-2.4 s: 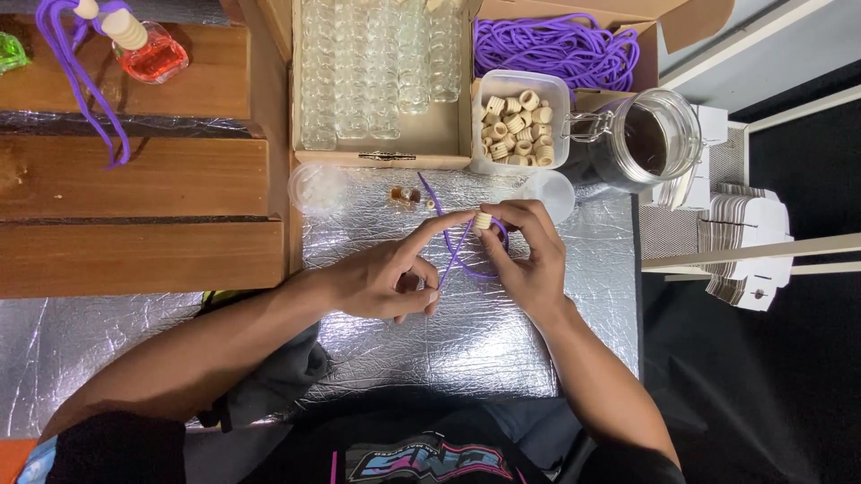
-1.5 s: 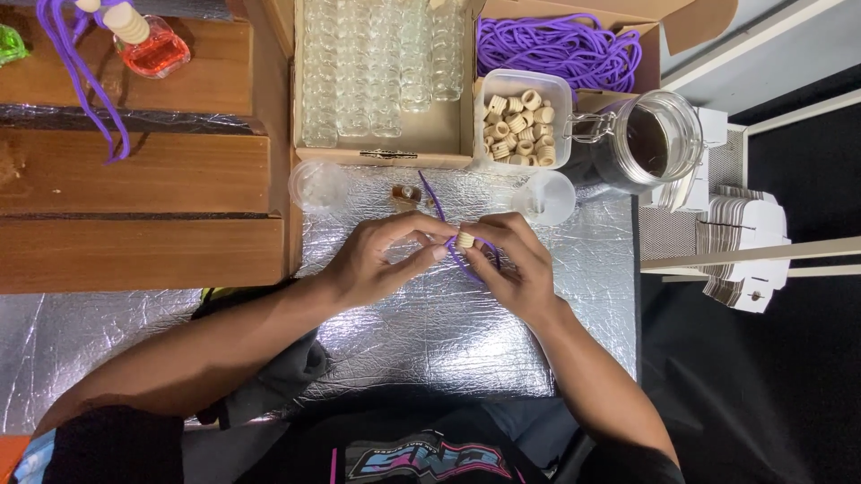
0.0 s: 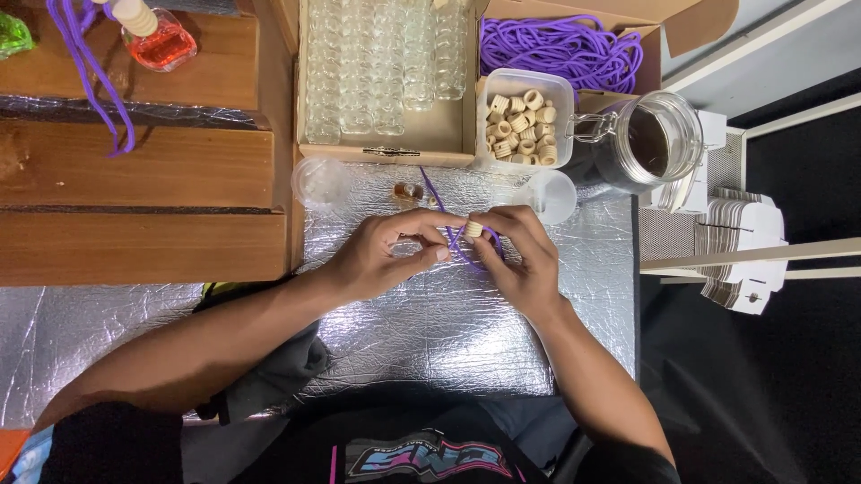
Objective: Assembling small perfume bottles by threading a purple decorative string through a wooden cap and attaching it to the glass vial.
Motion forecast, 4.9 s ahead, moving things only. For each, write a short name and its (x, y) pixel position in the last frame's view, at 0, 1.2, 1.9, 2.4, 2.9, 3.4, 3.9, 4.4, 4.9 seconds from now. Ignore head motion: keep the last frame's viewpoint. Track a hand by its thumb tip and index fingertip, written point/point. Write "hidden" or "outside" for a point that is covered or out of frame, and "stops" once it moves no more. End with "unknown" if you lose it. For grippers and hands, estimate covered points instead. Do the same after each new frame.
left hand: (441, 252)/(461, 219) (441, 262)/(465, 215) (441, 269)/(467, 218) (440, 274)/(468, 217) (440, 276)/(468, 217) (439, 279)/(468, 216) (439, 288)/(470, 217) (439, 294)/(472, 215) (437, 298)/(471, 215)
right hand: (475, 232)/(474, 213) (478, 228)/(479, 209) (481, 227)/(482, 208) (481, 227)/(482, 208) (482, 227)/(483, 207) stops

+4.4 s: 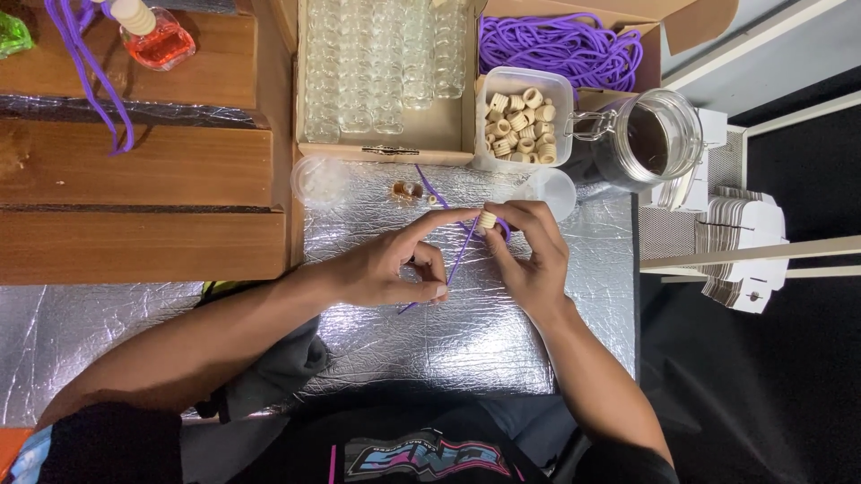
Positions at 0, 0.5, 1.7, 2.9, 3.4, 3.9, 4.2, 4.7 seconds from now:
wooden cap: (487, 221) (487, 220) (464, 237) (450, 240) (422, 196) (415, 192) (450, 237) (452, 240)
purple string: (467, 239) (467, 239) (448, 240) (437, 232) (442, 223) (431, 220) (434, 257) (455, 266)
left hand: (439, 293)/(472, 213) (436, 296)/(471, 214) (441, 251)/(457, 231) (442, 247)/(450, 214) (419, 199)/(429, 176) (413, 191)/(429, 171) (441, 243)/(455, 209) (445, 245)/(459, 225)
right hand: (486, 224)/(488, 205) (486, 224)/(489, 204) (463, 240)/(465, 221) (448, 248)/(446, 228) (437, 275)/(415, 259) (454, 256)/(429, 255) (498, 227)/(444, 205) (468, 245)/(441, 277)

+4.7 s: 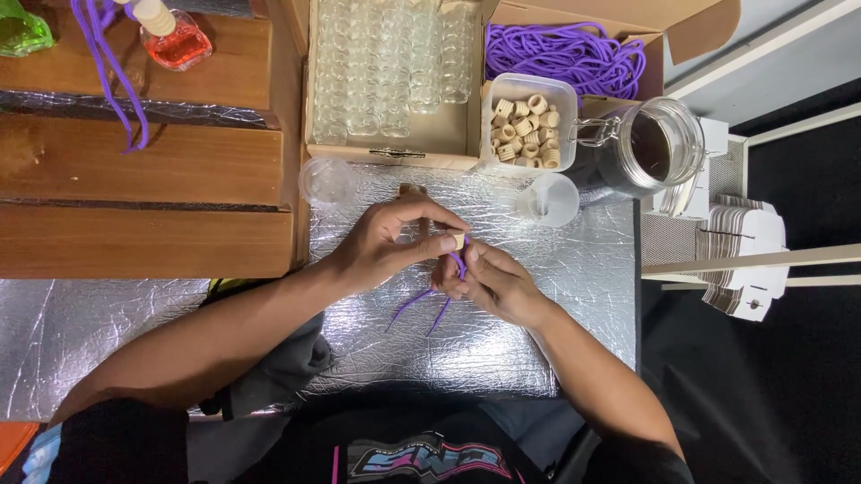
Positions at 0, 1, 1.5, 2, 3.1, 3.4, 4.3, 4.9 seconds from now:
wooden cap: (456, 241) (424, 175) (426, 177) (430, 185) (431, 186) (433, 187) (463, 245) (466, 232)
purple string: (459, 266) (430, 244) (429, 252) (431, 260) (429, 261) (430, 261) (424, 285) (428, 275)
left hand: (449, 245)/(463, 226) (425, 174)/(432, 157) (427, 175)/(436, 154) (425, 181)/(445, 160) (428, 182)/(446, 159) (429, 184)/(447, 161) (461, 248)/(454, 228) (445, 233)/(454, 226)
right hand: (471, 246)/(444, 278) (425, 301)/(410, 302) (423, 317)/(403, 306) (425, 326)/(404, 320) (424, 325)/(401, 317) (425, 325)/(402, 315) (454, 255)/(463, 221) (462, 239)/(464, 220)

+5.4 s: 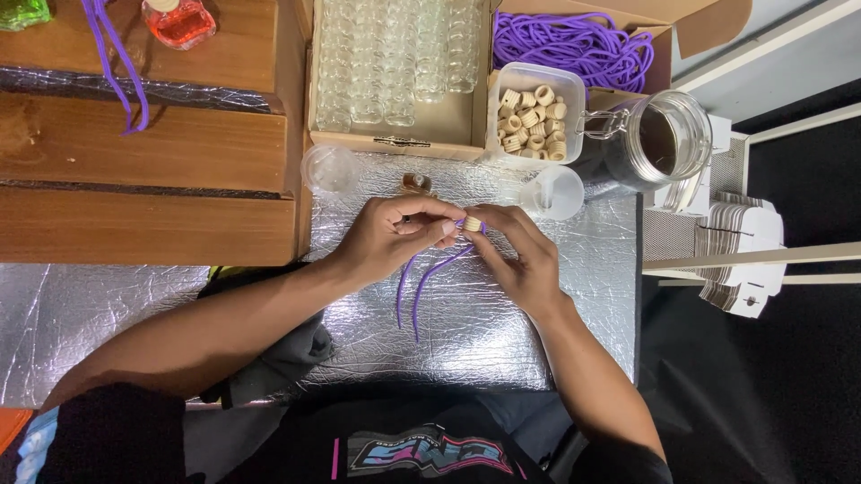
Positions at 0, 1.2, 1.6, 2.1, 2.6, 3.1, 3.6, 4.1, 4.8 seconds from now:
wooden cap: (474, 225) (476, 222) (477, 222) (478, 222) (478, 224) (454, 234) (467, 258) (460, 242) (459, 236)
purple string: (433, 266) (438, 267) (440, 266) (442, 267) (442, 268) (438, 273) (434, 262) (434, 298) (438, 291)
left hand: (450, 231)/(463, 217) (450, 236)/(465, 216) (449, 235)/(466, 213) (448, 240)/(466, 214) (448, 239)/(466, 215) (454, 246)/(452, 211) (467, 271)/(469, 239) (454, 250)/(463, 227) (449, 242)/(462, 230)
right hand: (469, 231)/(468, 212) (473, 230)/(471, 210) (473, 229)/(473, 211) (474, 230)/(474, 211) (474, 230)/(473, 211) (452, 242)/(449, 225) (506, 226)/(455, 199) (467, 239)/(443, 272) (469, 237)/(457, 266)

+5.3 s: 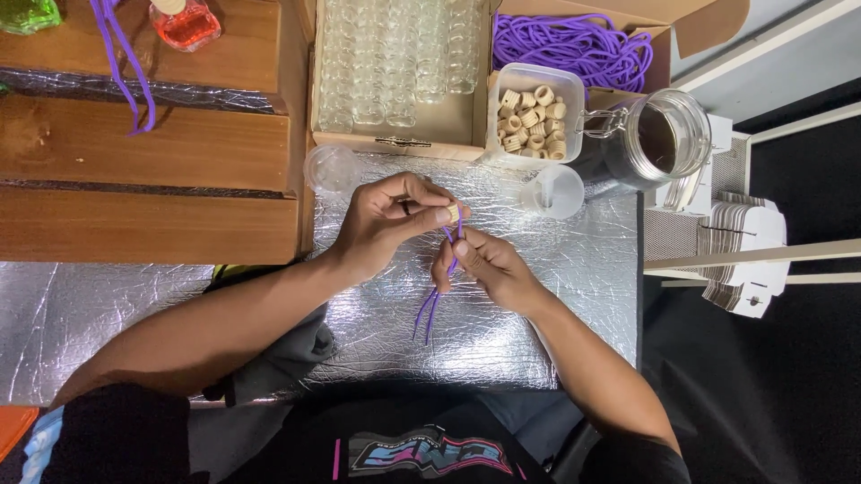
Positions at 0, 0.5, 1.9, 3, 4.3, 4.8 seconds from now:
wooden cap: (452, 212) (444, 180) (440, 172) (441, 177) (469, 216) (466, 222)
purple string: (448, 272) (439, 251) (440, 252) (434, 248) (435, 264) (436, 267)
left hand: (452, 221)/(454, 209) (438, 179)/(442, 166) (432, 170)/(444, 149) (433, 174)/(439, 158) (451, 224)/(460, 210) (451, 225)/(457, 200)
right hand: (448, 238)/(435, 263) (434, 274)/(420, 280) (435, 327)/(409, 322) (436, 320)/(411, 310) (470, 222)/(477, 205) (465, 228)/(469, 210)

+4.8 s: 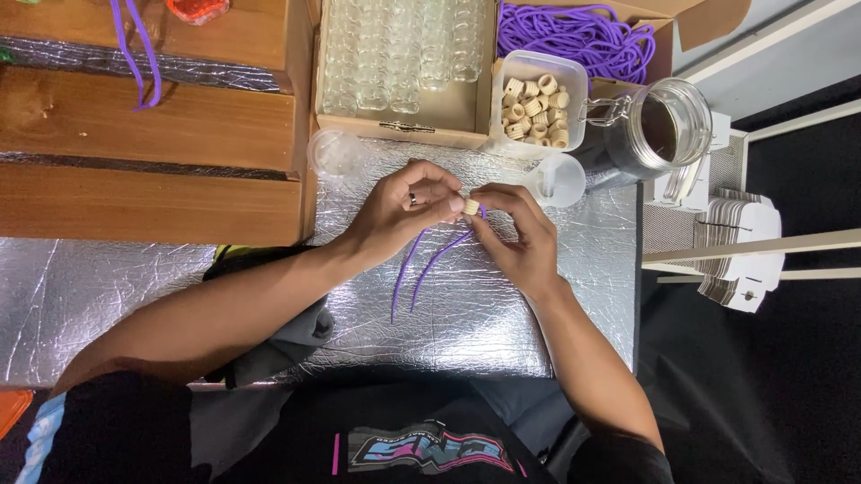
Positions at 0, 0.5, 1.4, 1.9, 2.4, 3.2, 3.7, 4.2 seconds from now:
wooden cap: (471, 207) (476, 235) (443, 150) (446, 144) (444, 142) (459, 170) (471, 213) (471, 191)
purple string: (440, 251) (446, 264) (442, 227) (442, 228) (440, 226) (441, 226) (443, 251) (445, 248)
left hand: (456, 209)/(462, 185) (470, 234)/(487, 220) (439, 147)/(447, 133) (438, 141)/(443, 121) (438, 140)/(443, 123) (457, 169)/(461, 141) (460, 221)/(463, 177) (457, 261)/(467, 267)
right hand: (469, 213)/(475, 195) (504, 194)/(440, 190) (435, 290)/(422, 281) (434, 298)/(411, 274) (433, 297)/(409, 275) (457, 235)/(453, 193) (468, 224)/(471, 189) (472, 198)/(474, 186)

